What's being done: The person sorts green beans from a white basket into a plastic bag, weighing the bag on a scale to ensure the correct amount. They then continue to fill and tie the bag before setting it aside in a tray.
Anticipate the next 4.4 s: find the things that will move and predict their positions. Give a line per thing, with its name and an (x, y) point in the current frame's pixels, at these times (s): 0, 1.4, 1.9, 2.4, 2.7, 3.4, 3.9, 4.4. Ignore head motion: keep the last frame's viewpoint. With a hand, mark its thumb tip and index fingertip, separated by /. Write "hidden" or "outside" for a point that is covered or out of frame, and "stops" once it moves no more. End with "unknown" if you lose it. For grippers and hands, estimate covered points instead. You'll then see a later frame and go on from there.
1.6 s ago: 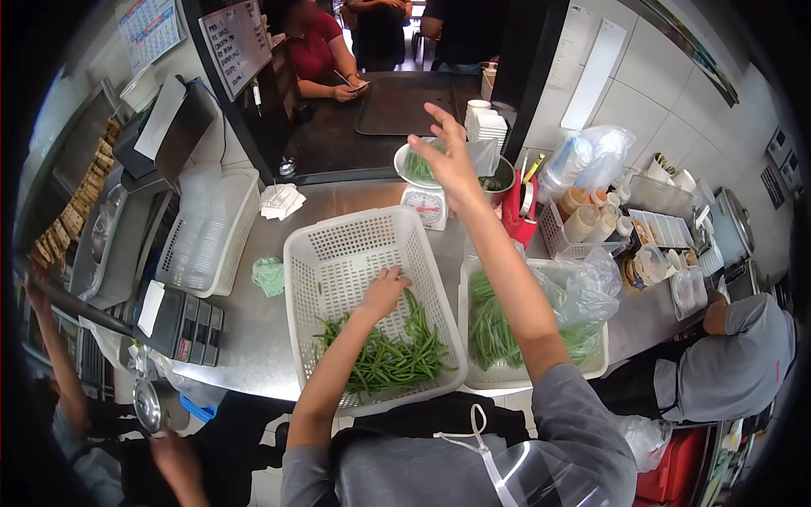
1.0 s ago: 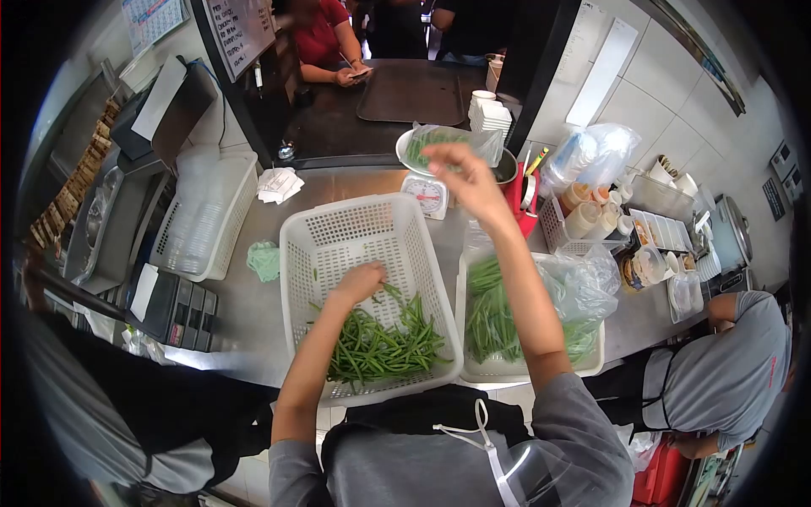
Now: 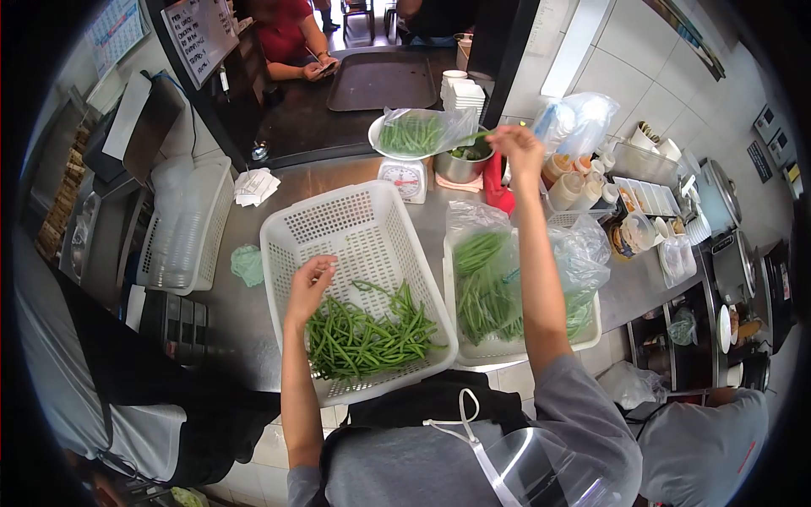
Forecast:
clear plastic bag of green beans: (419, 134) (421, 130) (420, 130) (416, 132) (420, 129) (458, 151) (532, 304) (536, 286)
left hand: (334, 269)/(336, 260) (327, 271)/(327, 261) (327, 273)/(326, 262) (328, 274)/(326, 264) (329, 277)/(324, 268) (332, 288)/(329, 277) stops
right hand: (500, 135)/(499, 128) (470, 124)/(464, 121) (459, 123)/(453, 121) (474, 116)/(476, 132) (461, 99)/(458, 99) (552, 72)/(542, 75) (574, 233)/(570, 228) (576, 246)/(578, 248)

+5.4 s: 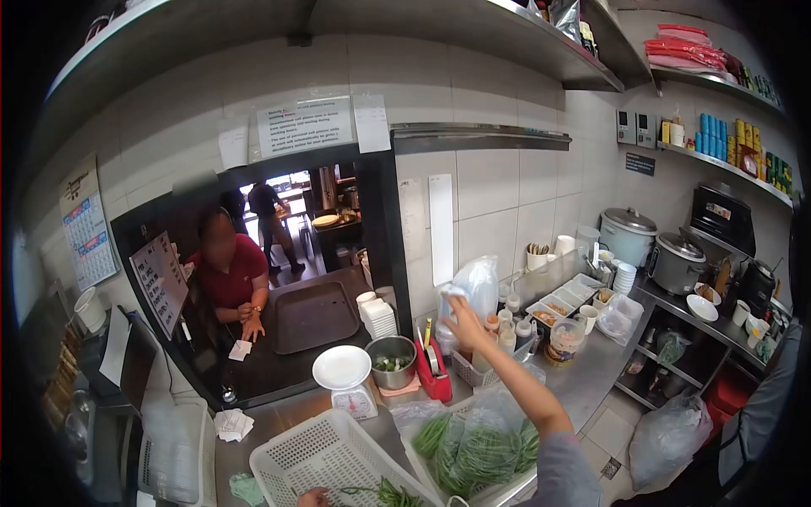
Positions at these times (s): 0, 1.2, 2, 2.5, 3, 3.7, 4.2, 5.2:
clear plastic bag: hidden (452, 282) (269, 454) (202, 461) (238, 470) (241, 475) (263, 461) (267, 459)
left hand: (327, 495)/(324, 491) (321, 491)/(319, 493) (285, 485)/(240, 478) (251, 491)/(228, 489) (259, 491)/(232, 483) (261, 487)/(237, 481) (278, 482)/(259, 476) (282, 479)/(260, 470)
right hand: (442, 318)/(446, 294) (451, 234)/(456, 235) (289, 402)/(291, 405) outside outside outside/(311, 479) (324, 501)/(323, 486) (330, 488)/(331, 471)

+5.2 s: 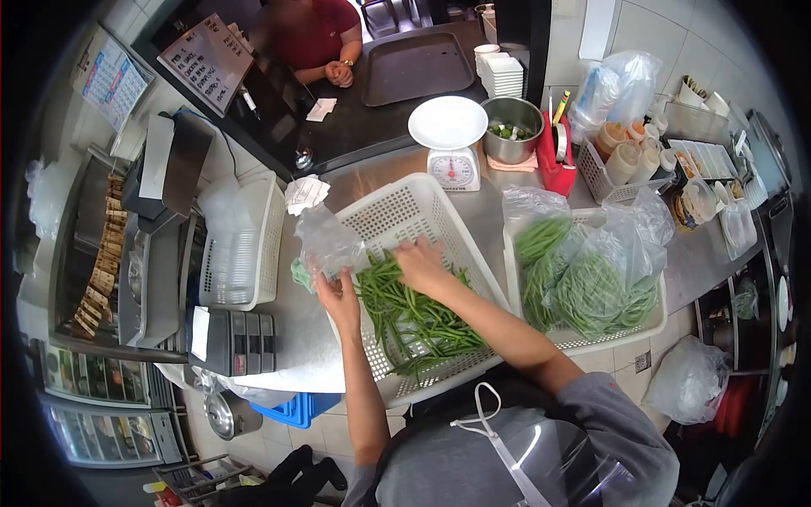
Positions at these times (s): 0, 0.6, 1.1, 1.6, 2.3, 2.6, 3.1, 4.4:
clear plastic bag: (329, 243) (333, 240) (328, 235) (357, 231) (326, 235) (334, 237) (320, 237) (357, 222)
left hand: (343, 270)/(319, 258) (347, 270)/(324, 258) (354, 269)/(327, 254) (366, 271)/(348, 248) (333, 268)/(324, 259) (343, 263)/(335, 253) (329, 271)/(314, 259) (357, 261)/(360, 248)
right hand: (399, 282)/(406, 259) (393, 316)/(389, 271) (386, 284)/(378, 263) (373, 286)/(373, 283) (392, 307)/(401, 274) (397, 336)/(395, 294) (384, 291)/(385, 278) (371, 278)/(369, 278)

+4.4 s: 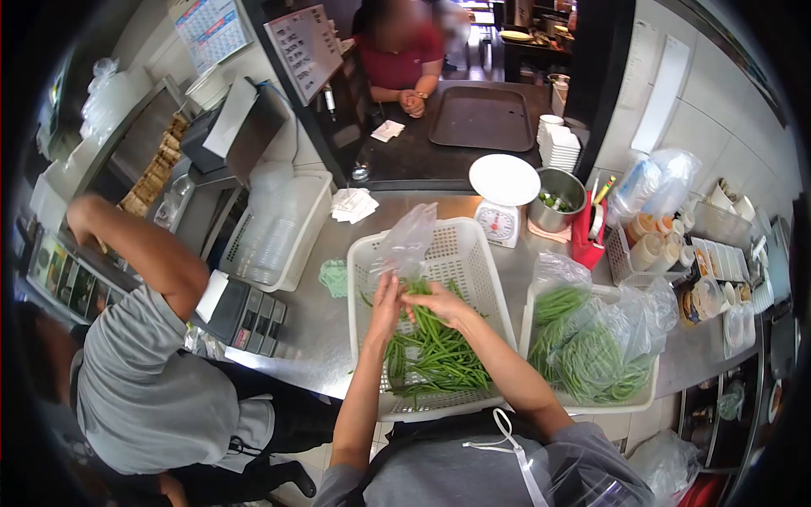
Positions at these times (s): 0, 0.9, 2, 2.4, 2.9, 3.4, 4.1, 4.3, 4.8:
clear plastic bag: (405, 245) (411, 254) (389, 253) (407, 252) (378, 282) (378, 278) (411, 295) (421, 303) (397, 293)
bunch of green beans: (417, 294) (432, 282) (436, 276) (417, 286) (437, 263) (418, 302) (446, 288) (439, 266) (428, 277)
left hand: (396, 279)/(400, 268) (408, 292)/(423, 286) (371, 279)/(379, 270) (393, 287)/(412, 279) (373, 293)/(365, 275) (389, 318)/(391, 295) (386, 315)/(383, 287) (408, 320)/(401, 286) (387, 303)/(383, 283)
right hand: (405, 298)/(403, 297) (415, 274)/(420, 268) (431, 262)/(433, 261) (396, 294)/(400, 288) (413, 267)/(409, 269) (403, 324)/(402, 313) (430, 292)/(425, 289) (415, 281)/(412, 279) (410, 293)/(412, 285)

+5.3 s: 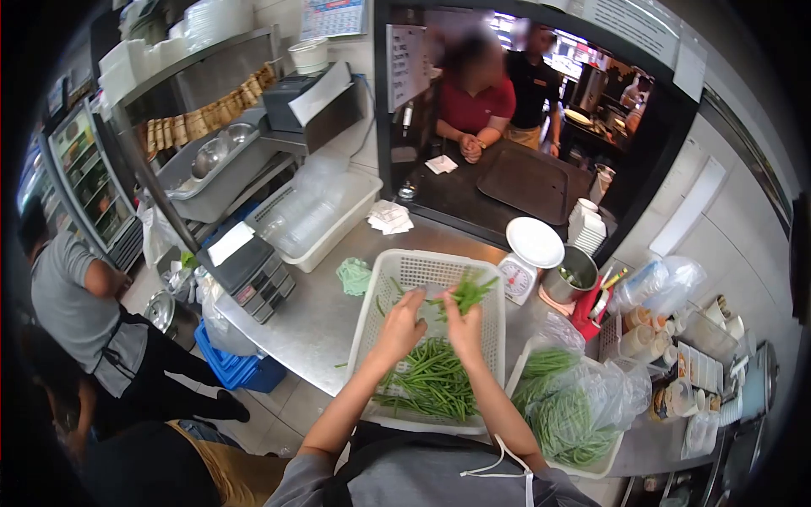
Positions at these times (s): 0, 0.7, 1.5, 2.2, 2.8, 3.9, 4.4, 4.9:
clear plastic bag: (428, 314) (425, 321) (441, 279) stops
bunch of green beans: (465, 297) (431, 322) (442, 306) stops
bunch of green beans: hidden hidden hidden (425, 387) (438, 339) (421, 332) (431, 326) (456, 341)
left hand: (420, 324)/(423, 292) (432, 332)/(451, 299) (425, 275)/(427, 236) (435, 394)/(454, 364) (430, 366)/(444, 331) (427, 349)/(430, 326) (435, 347)/(417, 323) (447, 367)/(441, 349)
right hand: (446, 295)/(447, 296) (425, 331)/(424, 318) (478, 282)/(476, 269) (478, 314)/(486, 301) (479, 313)/(467, 310) (487, 308)/(465, 310) (432, 335)/(432, 327) (463, 320)/(456, 324)

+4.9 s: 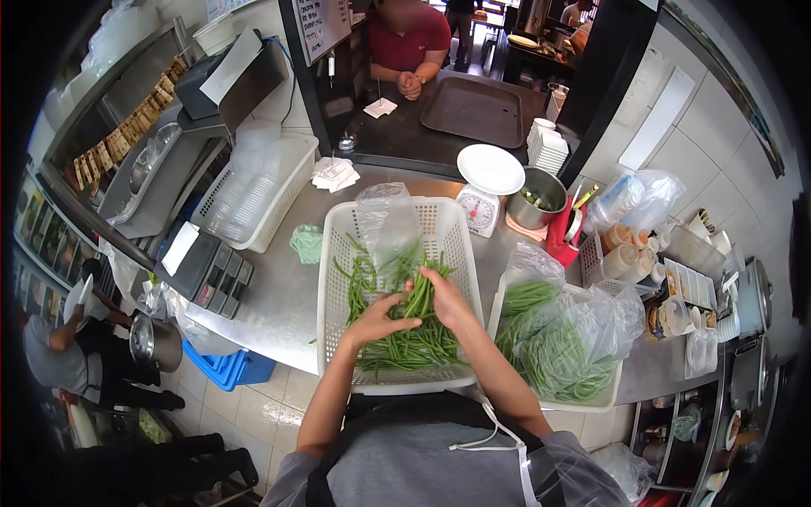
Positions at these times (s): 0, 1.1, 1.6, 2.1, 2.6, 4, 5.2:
clear plastic bag: (390, 229) (390, 229) (392, 228) (407, 244) (391, 266) (403, 213) (403, 213)
bunch of green beans: (422, 292) (413, 281) (432, 300) (449, 191) (383, 251) (409, 241) (409, 241)
bunch of green beans: hidden hidden hidden hidden hidden (407, 336) (399, 297)
left hand: (417, 322)/(409, 303) (378, 288)/(396, 273) (372, 205)/(371, 213) (396, 250)/(397, 212) (380, 255)/(389, 220) (412, 367)/(426, 337) (397, 326)/(406, 304)
right hand: (425, 267)/(418, 272) (406, 260)/(410, 259) (425, 276)/(426, 279) (437, 171)/(440, 173) (386, 251)/(386, 241) (453, 238)/(454, 232) (428, 262)/(420, 256)

